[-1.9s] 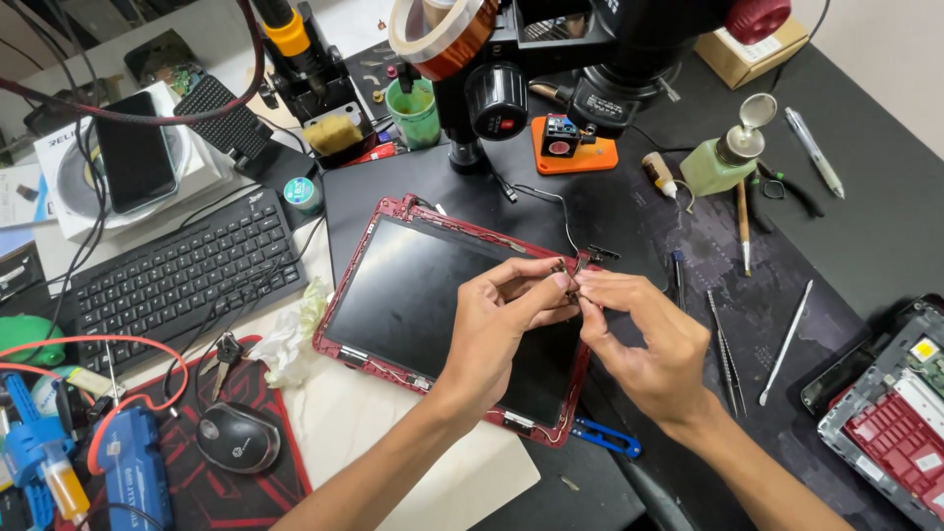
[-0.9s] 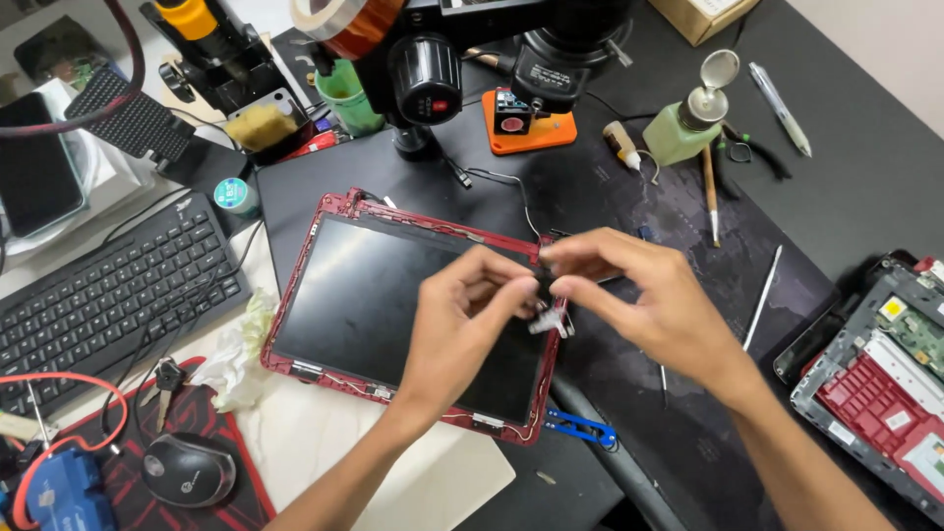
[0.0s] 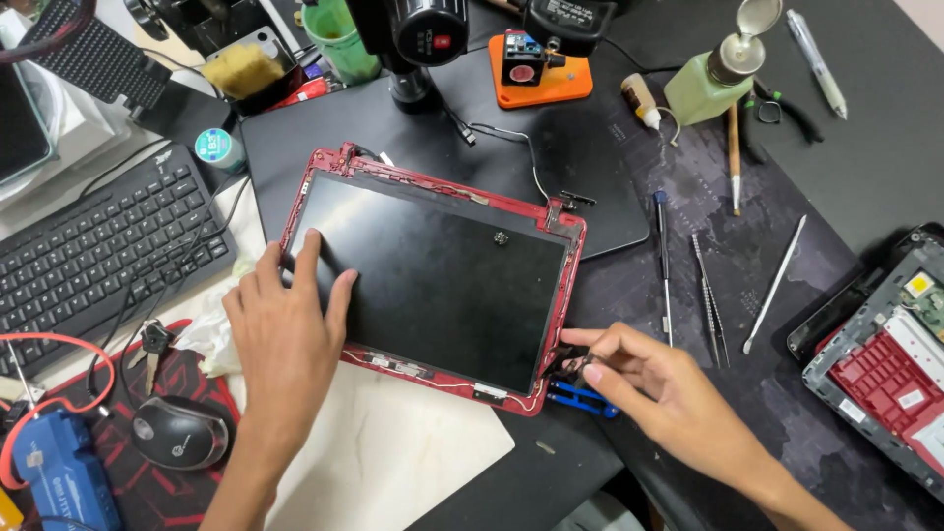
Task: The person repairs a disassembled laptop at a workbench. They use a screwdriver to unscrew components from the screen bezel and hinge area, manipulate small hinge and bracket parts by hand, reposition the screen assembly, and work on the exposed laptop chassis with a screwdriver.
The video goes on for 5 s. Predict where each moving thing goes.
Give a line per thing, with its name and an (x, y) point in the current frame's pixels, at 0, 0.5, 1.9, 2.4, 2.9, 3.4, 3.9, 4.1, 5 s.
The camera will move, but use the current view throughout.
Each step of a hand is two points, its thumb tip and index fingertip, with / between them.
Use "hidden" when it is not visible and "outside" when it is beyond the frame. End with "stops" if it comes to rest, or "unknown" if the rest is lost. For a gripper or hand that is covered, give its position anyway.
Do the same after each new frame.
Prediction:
red-framed laptop screen assembly: (431, 283) (500, 272) (439, 263) (437, 249) (448, 256) stops
metal laptop hinge bracket: (569, 361) (649, 277) (404, 249) (425, 252) (353, 216) (342, 217) (343, 215) (338, 211) (343, 206)
left hand: (349, 277)/(308, 235) (427, 335)/(385, 285) (390, 325)/(370, 285) (400, 328)/(376, 284) stops
right hand: (590, 374)/(592, 375) (680, 293)/(677, 291) (413, 227)/(367, 213) (454, 269)/(395, 252) (368, 204)/(348, 182) (352, 211)/(331, 193) (354, 207)/(333, 189) (348, 202)/(328, 183) (349, 196)/(336, 179)

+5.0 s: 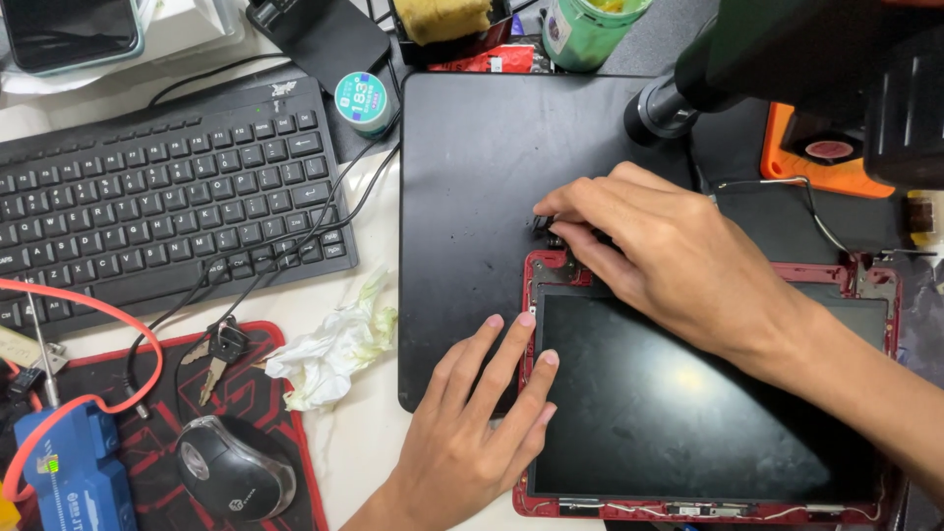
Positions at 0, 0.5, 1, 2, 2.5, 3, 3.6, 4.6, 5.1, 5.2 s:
red-framed laptop screen assembly: (708, 391) (699, 381) (719, 415) (698, 393) (699, 400) (693, 403) (705, 401) (706, 394) (701, 383) (702, 384)
metal laptop hinge bracket: (549, 248) (541, 239) (575, 254) (580, 258) (550, 260) (542, 260) (555, 259) (559, 249) (552, 238) (553, 237)
black screwdriver with blue cap: hidden hidden outside outside (850, 382) (867, 393) outside outside outside outside
left hand: (548, 412)/(549, 357) (547, 400)/(548, 352) (609, 388)/(603, 347) (562, 344)/(578, 314) (515, 338)/(555, 313) (518, 336)/(548, 319) (555, 359)/(550, 309) (555, 336)/(547, 326) (554, 334)/(544, 323) (556, 334)/(543, 317)
right hand: (562, 238)/(552, 208) (555, 233)/(553, 210) (591, 256)/(589, 232) (934, 437)/(931, 408) (849, 340)/(860, 320) unknown

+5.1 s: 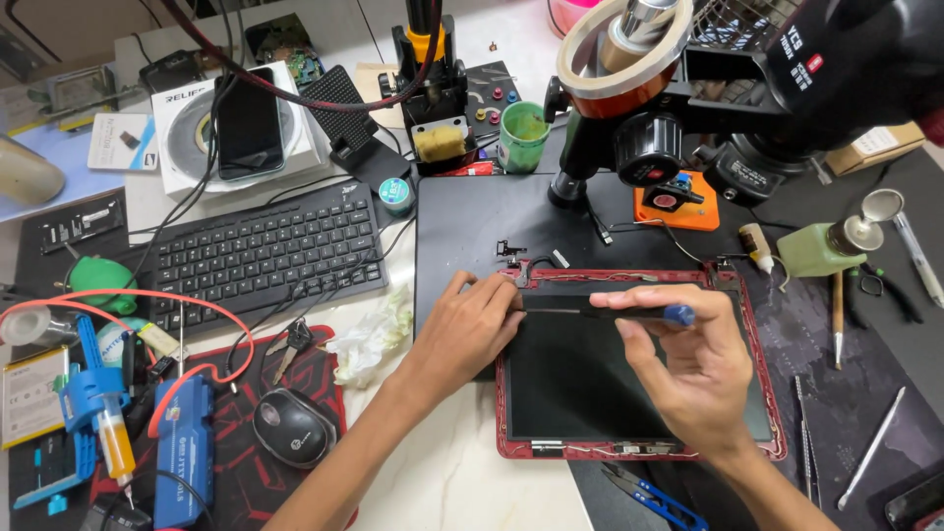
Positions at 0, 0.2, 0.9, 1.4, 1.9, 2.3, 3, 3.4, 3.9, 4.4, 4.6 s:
black screwdriver with blue cap: (619, 311) (617, 312) (564, 268) (544, 272) (532, 273) (535, 281) (527, 283) (528, 290) (545, 283) outside (942, 304)
left hand: (520, 318)/(511, 308) (521, 319)/(510, 304) (476, 316)/(505, 279) (487, 319)/(505, 282) (484, 322)/(504, 283) (481, 319)/(504, 280) (477, 300)/(496, 260) (480, 288)/(495, 258) (500, 261)/(509, 241) (683, 327)/(688, 297) (688, 314)/(695, 293)
right hand: (621, 332)/(643, 301) (614, 327)/(648, 297) (574, 273)/(618, 241) (552, 280)/(589, 241) (533, 277)/(586, 242) (536, 275)/(584, 243) (533, 286)/(566, 259) (521, 289)/(545, 270) (534, 302)/(561, 273) outside (938, 302)/outside

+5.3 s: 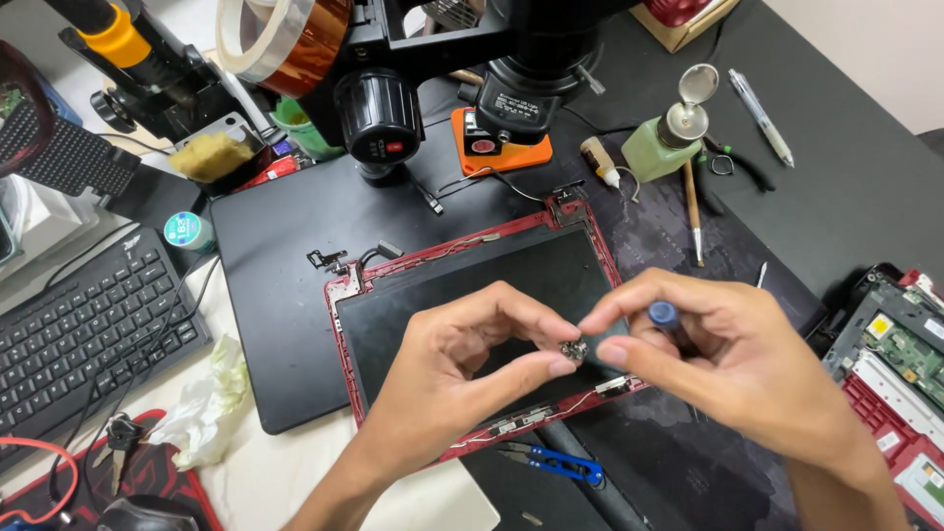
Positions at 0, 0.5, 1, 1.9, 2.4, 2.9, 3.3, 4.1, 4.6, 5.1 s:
black screwdriver with blue cap: (671, 332) (674, 340) (675, 356) (677, 388) (676, 395) (667, 367) (646, 340) (623, 293) (621, 304) (617, 298)
small magnet with cluster of screws: (572, 350) (579, 363) (579, 373) (580, 382) (582, 382) (581, 396) (573, 363) (524, 321) (562, 316) (544, 300)
left hand: (557, 363)/(565, 335) (562, 378)/(563, 351) (569, 391)/(564, 364) (569, 391)/(558, 380) (570, 386)/(561, 382) (577, 400)/(552, 393) (574, 378)/(559, 352) (523, 337)/(515, 323) (552, 333)/(539, 314) (537, 314)/(530, 304)
right hand: (610, 352)/(594, 328) (613, 366)/(602, 348) (613, 372)/(601, 353) (616, 390)/(598, 352) (616, 386)/(602, 356) (618, 401)/(604, 387) (596, 374)/(596, 357) (581, 303)/(590, 289) (570, 316)/(578, 312) (579, 307)/(570, 287)

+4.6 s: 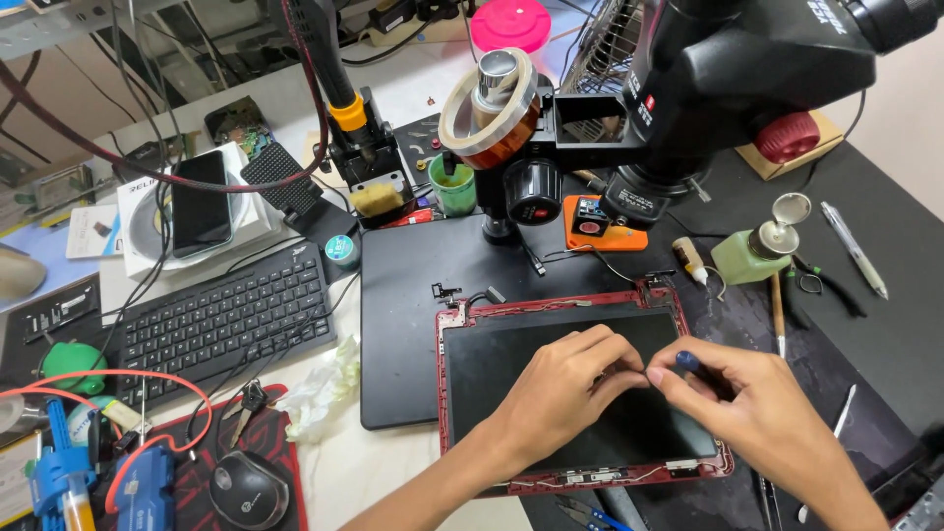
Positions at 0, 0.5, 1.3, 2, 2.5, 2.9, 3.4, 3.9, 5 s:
black screwdriver with blue cap: (705, 376) (701, 370) (818, 327) (809, 333) (831, 318) (696, 316) (431, 279) (425, 271) (412, 282)
small magnet with cluster of screws: (646, 376) (633, 356) (621, 342) (629, 341) (597, 378) stops
left hand: (639, 384)/(630, 365) (628, 365)/(622, 356) (616, 341)/(620, 347) (617, 335)/(623, 348) (587, 355)/(579, 317) (450, 372)/(438, 350) (442, 370)/(434, 335) stops
right hand: (655, 377)/(661, 376) (664, 371)/(656, 353) (867, 330)/(880, 316) (873, 337)/(877, 332) (889, 323)/(927, 283) (722, 315)/(781, 284) (451, 275)/(465, 240) (425, 281)/(442, 237) (411, 266)/(421, 233)

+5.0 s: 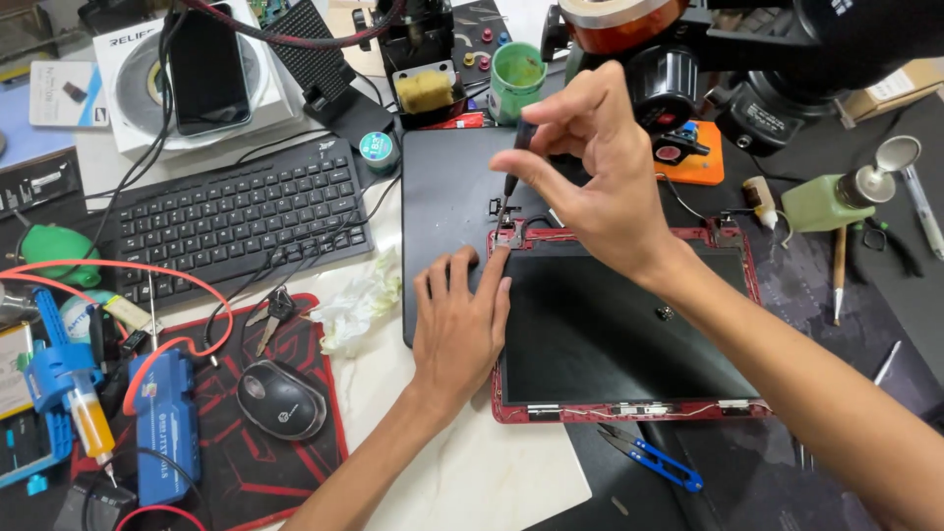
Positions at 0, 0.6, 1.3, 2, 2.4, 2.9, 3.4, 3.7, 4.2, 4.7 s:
black screwdriver with blue cap: (512, 177) (516, 168) (509, 171) (730, 177) (921, 305) (847, 362) (819, 392) (834, 394) (843, 289) (780, 298)
small magnet with cluster of screws: (664, 311) (664, 311) (664, 311) (664, 311) (685, 321) (722, 338) (743, 380) (758, 391) (680, 323) (683, 326)
left hand: (506, 285)/(502, 247) (505, 285)/(502, 248) (506, 285)/(504, 248) (538, 292)/(534, 253) (649, 319)/(686, 300) (717, 343)/(722, 332) (747, 388)/(750, 361) (757, 392)/(775, 370) (677, 337)/(671, 323) (657, 332)/(658, 307)
right hand: (511, 158)/(536, 116) (505, 168)/(534, 130) (502, 151)/(521, 122) (719, 177)/(784, 134) (943, 255)/outside (844, 330)/(822, 268) (762, 404)/(760, 376) (773, 412)/(779, 387) (807, 283)/(811, 264) (746, 293)/(752, 282)

